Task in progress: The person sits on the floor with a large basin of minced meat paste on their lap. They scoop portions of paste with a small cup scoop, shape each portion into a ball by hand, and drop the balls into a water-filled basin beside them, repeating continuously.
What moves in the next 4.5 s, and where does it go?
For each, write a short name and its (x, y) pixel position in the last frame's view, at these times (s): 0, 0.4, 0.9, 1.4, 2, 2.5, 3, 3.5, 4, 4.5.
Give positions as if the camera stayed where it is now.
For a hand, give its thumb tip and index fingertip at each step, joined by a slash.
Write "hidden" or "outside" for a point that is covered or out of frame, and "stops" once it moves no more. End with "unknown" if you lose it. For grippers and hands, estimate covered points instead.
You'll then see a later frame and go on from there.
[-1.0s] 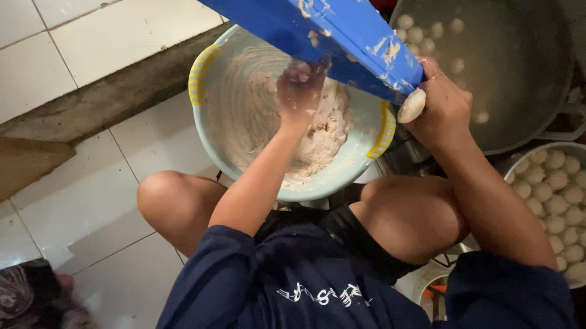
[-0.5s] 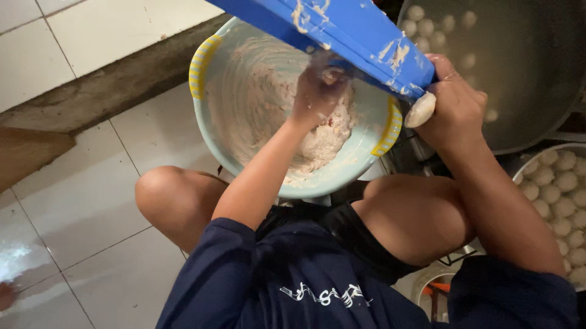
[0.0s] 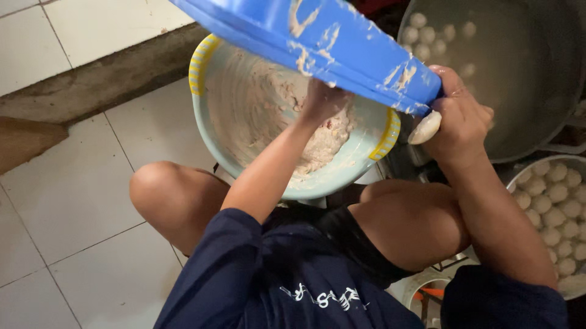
blue plastic tray: (320, 41) (354, 36) (359, 35) (376, 37) (411, 48) (397, 22) (404, 22) (405, 42) (257, 34) (117, 4)
paste-coated metal spoon: (426, 127) (437, 119) (442, 123) (455, 122) (499, 104) (478, 96) (485, 92) (491, 91) (369, 35) outside
left hand: (351, 86)/(351, 74) (357, 76)/(362, 71) (352, 67)/(344, 58) (338, 56)/(323, 55) (366, 113)/(355, 106) (414, 70)/(396, 26) (378, 76)/(370, 58) (378, 147)/(374, 138) (312, 171)/(319, 163) (332, 157)/(335, 155)
right hand: (416, 93)/(439, 108) (430, 91)/(447, 93) (434, 89)/(450, 99) (442, 93)/(456, 83) (460, 93)/(468, 94) (447, 95)/(458, 79) (457, 82)/(469, 64) (460, 86)/(469, 72) (346, 68)/(345, 52) (176, 26)/(179, 25)

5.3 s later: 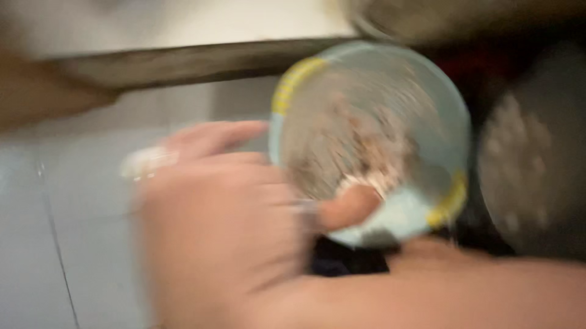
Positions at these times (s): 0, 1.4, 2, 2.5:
paste-coated metal spoon: (148, 164) hidden (451, 207) (428, 211)
meat paste ball: hidden hidden (398, 196) (422, 204)
left hand: (318, 190)/(310, 168) (365, 200)/(353, 194) (410, 201)/(397, 190) (386, 203)/(385, 197)
right hand: (242, 217)/(241, 177) (504, 235)/(517, 230) (457, 224)/(454, 213) (434, 222)/(423, 206)

